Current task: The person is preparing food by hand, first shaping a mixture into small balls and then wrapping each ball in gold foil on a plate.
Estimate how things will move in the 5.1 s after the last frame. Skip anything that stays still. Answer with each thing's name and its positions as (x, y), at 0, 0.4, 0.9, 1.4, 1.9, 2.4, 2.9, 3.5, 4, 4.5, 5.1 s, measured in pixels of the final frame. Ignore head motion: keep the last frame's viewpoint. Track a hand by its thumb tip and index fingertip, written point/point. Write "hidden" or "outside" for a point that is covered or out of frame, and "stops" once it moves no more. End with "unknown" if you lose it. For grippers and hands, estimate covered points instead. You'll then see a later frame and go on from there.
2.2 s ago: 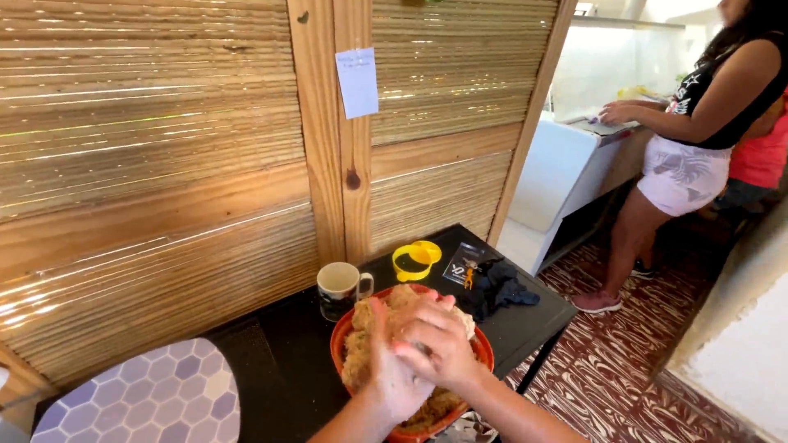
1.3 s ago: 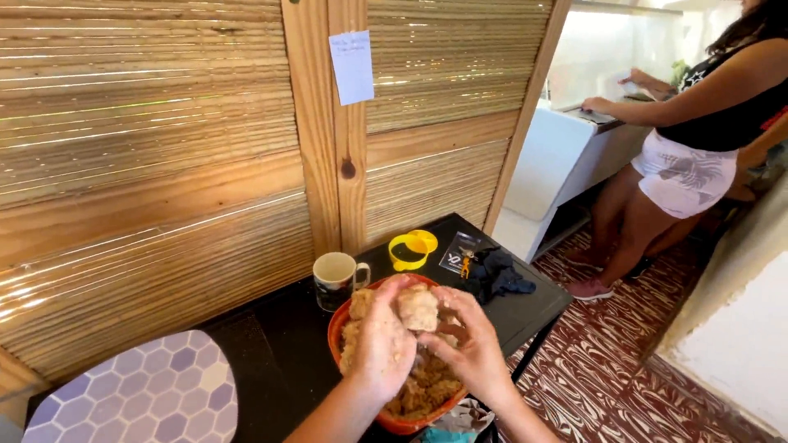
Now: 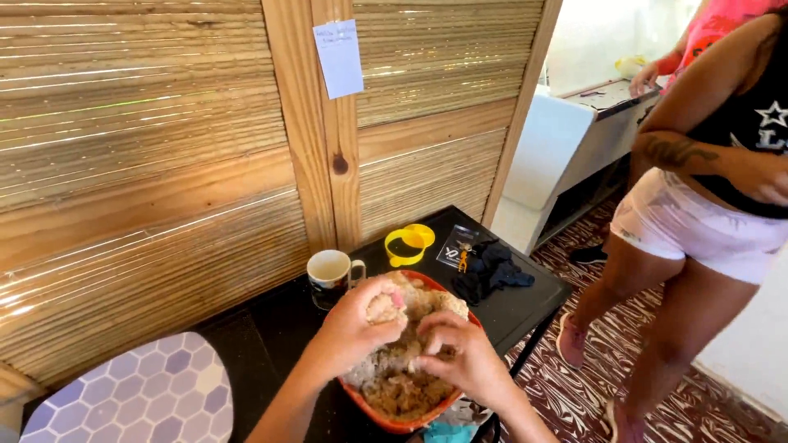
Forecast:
ball of beige food mixture: (383, 308) (435, 334) (411, 324) (407, 337) (433, 328) (404, 318) (387, 315) (388, 314) (391, 320) (406, 308) (399, 324)
left hand: (397, 327)/(398, 311) (462, 360)/(449, 293) (399, 317)/(415, 287) (417, 310)/(421, 333) (430, 346)/(431, 285) (374, 281)/(413, 279) (361, 281)/(410, 277) (376, 283)/(406, 272) (381, 281)/(400, 269) (372, 300)/(413, 270) (386, 293)/(401, 264)
right hand: (413, 364)/(430, 360) (445, 286)/(411, 295) (431, 290)/(402, 285) (418, 302)/(403, 278) (449, 294)/(413, 281) (430, 311)/(397, 290) (423, 309)/(412, 259) (394, 324)/(382, 269) (401, 311)/(379, 269) (454, 270)/(409, 259) (409, 293)/(391, 279)

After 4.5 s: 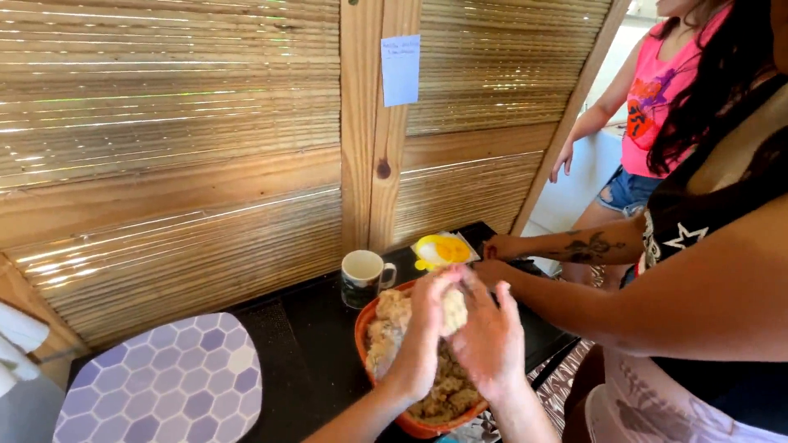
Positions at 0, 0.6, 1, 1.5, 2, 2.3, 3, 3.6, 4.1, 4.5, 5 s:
ball of beige food mixture: (451, 311) (441, 326) (434, 334) (447, 324) (446, 308) (404, 284) (422, 295) (424, 305) (434, 372) (435, 376) (436, 381)
ball of beige food mixture: hidden hidden hidden hidden hidden hidden hidden hidden (482, 347) (482, 320) (480, 314)
left hand: (427, 298)/(460, 275) (437, 294)/(447, 269) (409, 291)/(448, 271) (399, 288)/(425, 264) (462, 328)/(455, 290) (426, 299)/(412, 261) (442, 310)/(432, 272) (442, 322)/(432, 283) (426, 389)/(442, 363) (476, 357)/(460, 334) (461, 346)/(465, 338)
right hand: (500, 280)/(452, 265) (453, 297)/(434, 283) (454, 299)/(436, 281) (472, 294)/(438, 278) (495, 269)/(448, 260) (462, 340)/(453, 319) (429, 417)/(427, 401) (434, 410)/(434, 410) (481, 316)/(465, 320) (500, 291)/(473, 302) (462, 304)/(472, 315)

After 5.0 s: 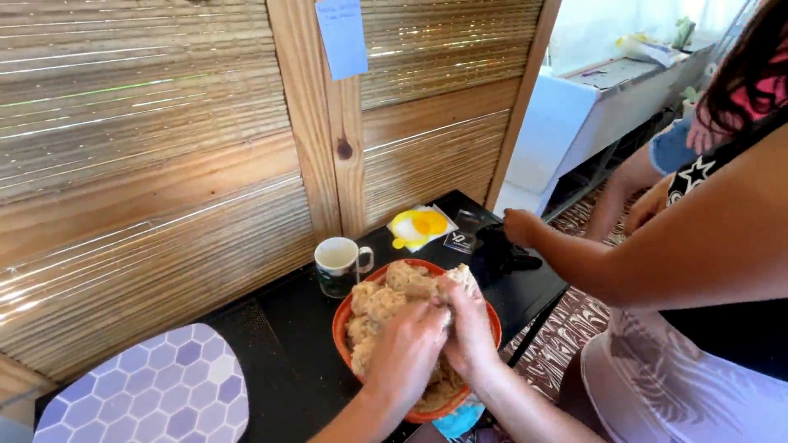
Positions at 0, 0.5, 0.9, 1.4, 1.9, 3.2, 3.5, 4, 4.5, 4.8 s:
ball of beige food mixture: (458, 288) (465, 268) (467, 274) (458, 296) (424, 304) (396, 286) (395, 285) (397, 292) (424, 297) (394, 279)
left hand: (442, 323)/(445, 315) (436, 331)/(426, 312) (424, 348)/(425, 334) (411, 284)/(424, 267) (403, 254)/(416, 257) (413, 264)/(408, 257) (359, 249)/(403, 261) (388, 247)/(401, 270) (424, 256)/(439, 260) (427, 262)/(419, 256)
right hand: (439, 281)/(450, 290) (441, 274)/(452, 272) (447, 283)/(448, 273) (435, 290)/(438, 304) (424, 329)/(399, 292) (450, 331)/(436, 309) (453, 342)/(440, 329) (461, 324)/(447, 311) (448, 287)/(447, 274) (459, 288)/(462, 266)

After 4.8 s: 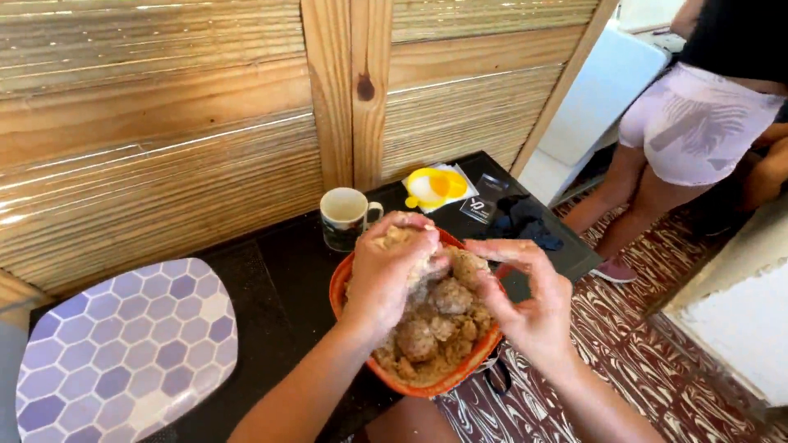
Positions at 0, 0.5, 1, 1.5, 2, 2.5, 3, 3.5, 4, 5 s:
ball of beige food mixture: (401, 250) (466, 275) (474, 290) (463, 264) (437, 289) (434, 279) (430, 269) (427, 259) (468, 281) (458, 289)
left hand: (442, 237)/(434, 227) (494, 296)/(485, 246) (468, 263)/(479, 235) (416, 232)/(447, 217) (427, 243)/(442, 257) (541, 379)/(528, 263) (471, 268)/(489, 280) (412, 230)/(443, 234) (466, 271)/(470, 256) (461, 293)/(467, 260)
right hand: (474, 272)/(482, 248) (502, 251)/(456, 244) (496, 243)/(465, 255) (544, 266)/(475, 227) (514, 265)/(476, 215) (534, 239)/(480, 243) (505, 366)/(515, 226) (488, 302)/(473, 263) (491, 328)/(479, 249) (472, 289)/(461, 265)

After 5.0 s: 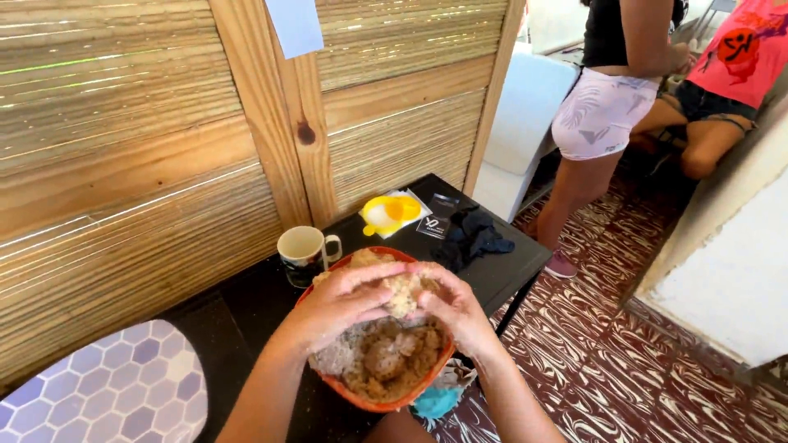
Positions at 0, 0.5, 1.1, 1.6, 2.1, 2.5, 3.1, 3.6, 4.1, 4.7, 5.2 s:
ball of beige food mixture: (403, 294) (380, 278) (358, 273) (357, 272) (356, 282) (371, 314) (392, 345) hidden hidden hidden hidden
left hand: (399, 294)/(406, 266) (379, 285)/(384, 255) (342, 262)/(357, 243) (354, 271)/(363, 248) (375, 294)/(379, 266) (385, 339)/(394, 316) (388, 369)/(393, 343) (396, 302)/(373, 313) (422, 319)/(406, 247) (440, 328)/(416, 243) (451, 340)/(434, 248)
right hand: (416, 292)/(406, 273) (430, 285)/(417, 259) (369, 371)/(359, 349) (381, 339)/(373, 322) (382, 322)/(376, 307) (401, 300)/(388, 291) (407, 291)/(394, 276) (396, 303)/(390, 294) (418, 281)/(395, 291) (402, 315)/(383, 293) (400, 331)/(381, 326)

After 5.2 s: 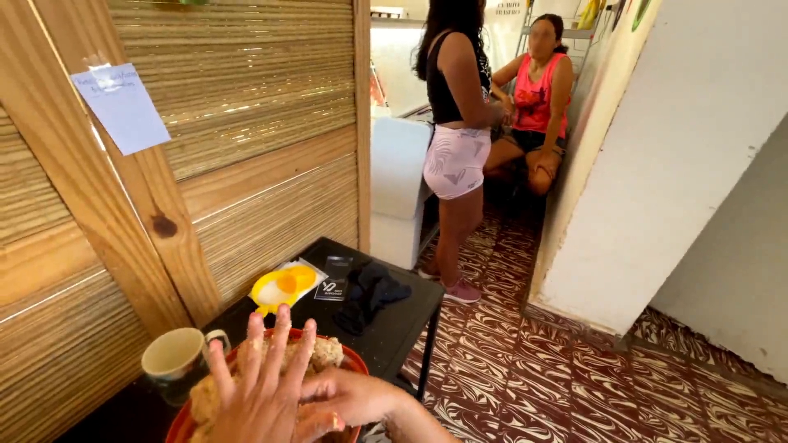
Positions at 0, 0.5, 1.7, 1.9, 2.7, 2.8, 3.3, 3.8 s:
left hand: (350, 413)/(311, 322) (311, 382)/(300, 335) (265, 378)/(270, 330) (274, 376)/(277, 374) (212, 349)/(293, 331) (227, 350)/(312, 331) (238, 348)/(315, 342) (208, 351)/(281, 313)
right hand: (297, 421)/(277, 421) (289, 402)/(286, 419) (294, 380)/(279, 384) (289, 383)/(283, 408) (284, 418)/(278, 357) (278, 432)/(269, 382) (283, 408)/(288, 399) (275, 435)/(276, 419)

